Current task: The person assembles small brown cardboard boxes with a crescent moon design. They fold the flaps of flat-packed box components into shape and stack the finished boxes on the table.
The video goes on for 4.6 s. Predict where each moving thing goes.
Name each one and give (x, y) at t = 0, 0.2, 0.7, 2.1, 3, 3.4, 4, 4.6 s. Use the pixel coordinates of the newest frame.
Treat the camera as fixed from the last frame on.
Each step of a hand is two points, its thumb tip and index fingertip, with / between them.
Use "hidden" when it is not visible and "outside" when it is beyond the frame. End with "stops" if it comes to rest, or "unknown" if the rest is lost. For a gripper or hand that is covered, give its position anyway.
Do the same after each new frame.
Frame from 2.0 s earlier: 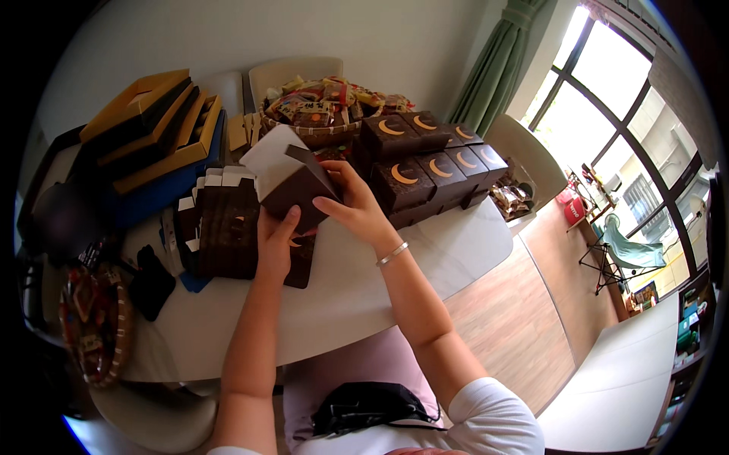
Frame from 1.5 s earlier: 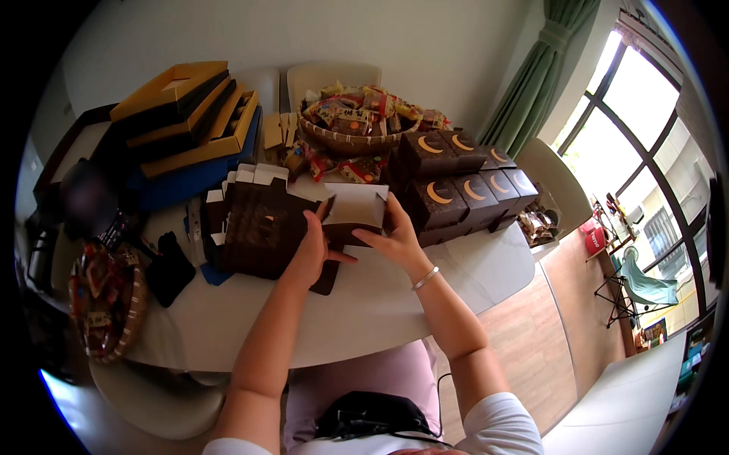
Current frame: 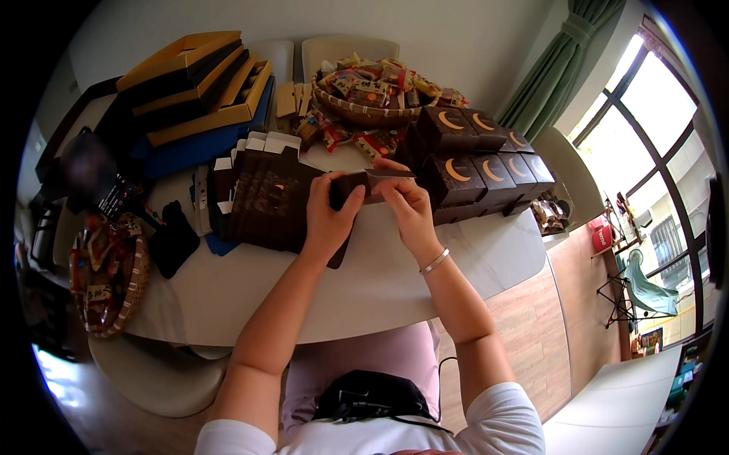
brown crescent moon box: (362, 190) (364, 191) (372, 202) (371, 194) (370, 203) (380, 206) (382, 206) (508, 195)
left hand: (361, 191)/(346, 176) (364, 191)/(348, 177) (354, 182)/(360, 187) (378, 216)/(355, 159) (379, 215)/(373, 168) (380, 225)/(384, 180) (341, 190)/(390, 181) (508, 190)/(486, 163)
right hand: (378, 193)/(376, 193) (373, 197)/(373, 195) (391, 186)/(392, 160) (385, 185)/(392, 180) (376, 193)/(378, 158) (373, 202)/(382, 159) (388, 264)/(417, 189) (494, 224)/(543, 189)

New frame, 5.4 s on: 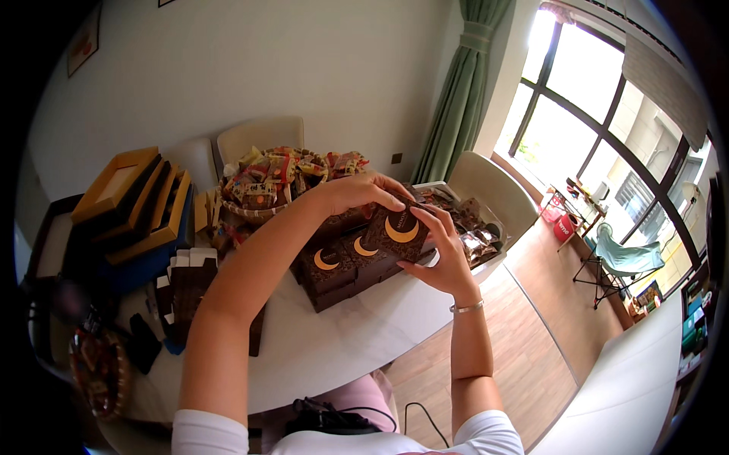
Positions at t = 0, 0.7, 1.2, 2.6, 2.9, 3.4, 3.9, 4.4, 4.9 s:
brown crescent moon box: (399, 231) (390, 200) stops
brown crescent moon box: (255, 318) (255, 318) hidden (224, 297) (237, 288) (237, 287) (252, 291) (255, 301) (260, 311)
left hand: (402, 200)/(410, 197) (368, 205)/(359, 184) (286, 199)/(285, 180) (218, 304)/(235, 283) (229, 286)/(236, 280) (235, 288)/(235, 276) (254, 302)/(250, 281) (253, 305)/(234, 272) (255, 309)/(250, 286)
right hand: (403, 261)/(417, 207) (382, 218)/(404, 188) (356, 261)/(357, 251) (233, 309)/(237, 294) (258, 283)/(265, 263) (249, 288)/(255, 265) (277, 262)/(263, 268) (275, 274)/(264, 265) (273, 275)/(267, 272)

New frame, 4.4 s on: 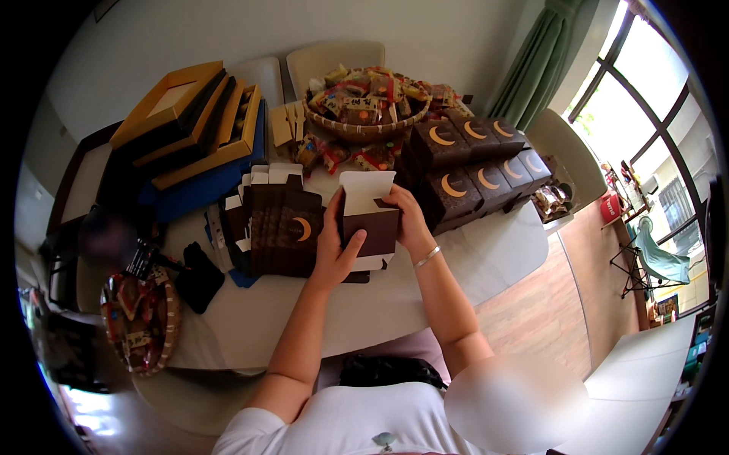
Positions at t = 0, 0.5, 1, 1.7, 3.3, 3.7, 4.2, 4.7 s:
brown crescent moon box: (369, 223) (373, 235) (365, 228) (363, 222) (355, 218) (360, 221) (359, 221) (352, 221)
left hand: (365, 227)/(340, 189) (368, 232)/(358, 206) (374, 231)/(343, 193) (385, 239)/(338, 198) (377, 233)/(327, 190) (379, 238)/(339, 191) (381, 239)/(339, 188) (374, 233)/(341, 194)
right hand: (385, 195)/(371, 184) (383, 196)/(374, 192) (380, 191)/(373, 188) (378, 193)/(370, 189) (369, 201)/(358, 191) (369, 202)/(365, 194) (364, 209)/(358, 194) (357, 214)/(352, 198)

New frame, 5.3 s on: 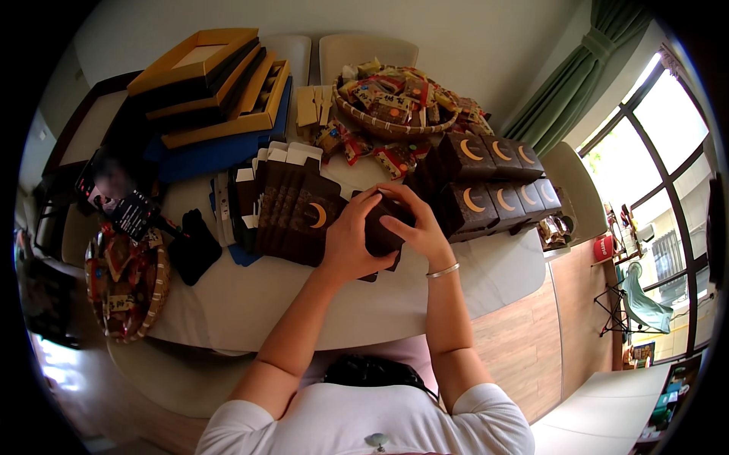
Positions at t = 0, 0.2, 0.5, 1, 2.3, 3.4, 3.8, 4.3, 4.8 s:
brown crescent moon box: (385, 224) (389, 214) (390, 216) (403, 200) (383, 221) (377, 215) (373, 211) stops
left hand: (395, 249)/(378, 193) (396, 240)/(364, 185) (375, 219)/(362, 197) (367, 217)/(348, 181) (384, 223)/(371, 191) (386, 235)/(366, 192) (383, 233)/(361, 189) (382, 230)/(358, 187) (379, 230)/(354, 183)
right hand: (383, 219)/(382, 189) (397, 210)/(400, 176) (404, 201)/(412, 164) (422, 195)/(428, 173) (414, 191)/(406, 184) (402, 195)/(395, 180) (391, 200)/(388, 179) (390, 195)/(377, 183) (383, 196)/(379, 183)

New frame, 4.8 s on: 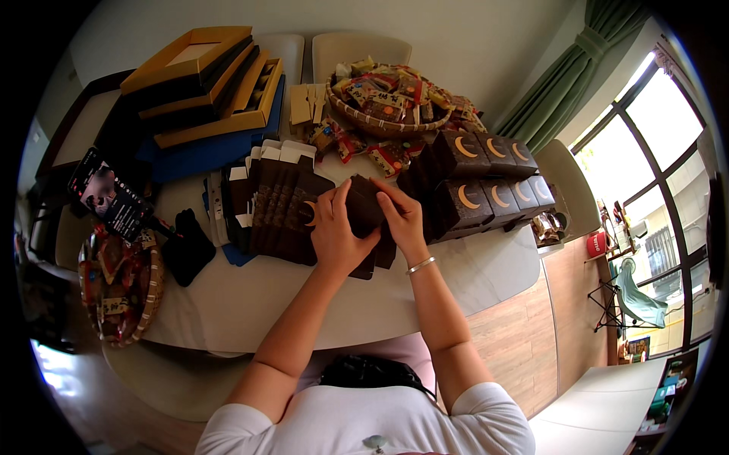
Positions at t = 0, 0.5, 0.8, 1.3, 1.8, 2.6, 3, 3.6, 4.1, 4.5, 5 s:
brown crescent moon box: (363, 206) (361, 207) (361, 207) (361, 209) (357, 206) (365, 211) (357, 232) (552, 189) (531, 161) (530, 158) (539, 160)
left hand: (374, 228)/(349, 180) (373, 228)/(343, 177) (377, 226)/(344, 175) (379, 227)/(359, 179) (371, 214)/(350, 180) (347, 204)/(342, 190) (342, 203)/(350, 199) (551, 176)/(537, 150) (502, 176)/(493, 130) (507, 172)/(498, 128) (401, 164)/(390, 147)
right hand: (378, 194)/(374, 181) (375, 197)/(371, 183) (373, 199)/(370, 183) (365, 207)/(365, 185) (368, 216)/(376, 184) (379, 198)/(387, 181) (373, 264)/(367, 203) (533, 211)/(564, 184) (519, 176)/(538, 154) (523, 178)/(537, 154) (452, 251)/(453, 237)

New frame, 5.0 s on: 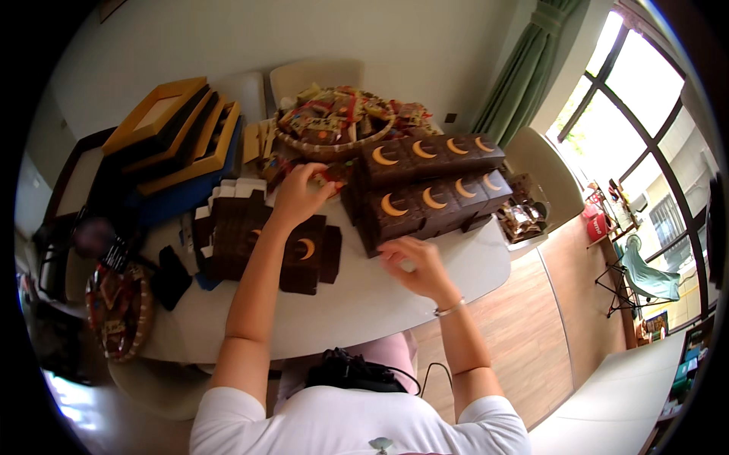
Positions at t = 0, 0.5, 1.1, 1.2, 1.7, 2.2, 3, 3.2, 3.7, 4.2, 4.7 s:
brown crescent moon box: (305, 253) (310, 247) (306, 240) (300, 232) (287, 232) (293, 238) (301, 217) (295, 222) (297, 223) (302, 222) (308, 233)
left hand: (332, 183)/(324, 169) (309, 246)/(297, 220) (294, 227)/(280, 212) (289, 222)/(278, 208) (277, 217)/(283, 221) (281, 239)/(309, 230) (280, 240)/(289, 207) (287, 237)/(295, 218) (308, 237)/(295, 217) (313, 239)/(291, 218) (307, 239)/(288, 216)
right hand: (389, 259)/(387, 245) (313, 252)/(344, 231) (298, 231)/(326, 219) (307, 221)/(331, 204) (315, 204)/(318, 215) (310, 211)/(315, 209) (315, 222)/(307, 203) (324, 212)/(310, 220) (312, 209)/(309, 198) (326, 198)/(311, 197) (323, 208)/(315, 201)

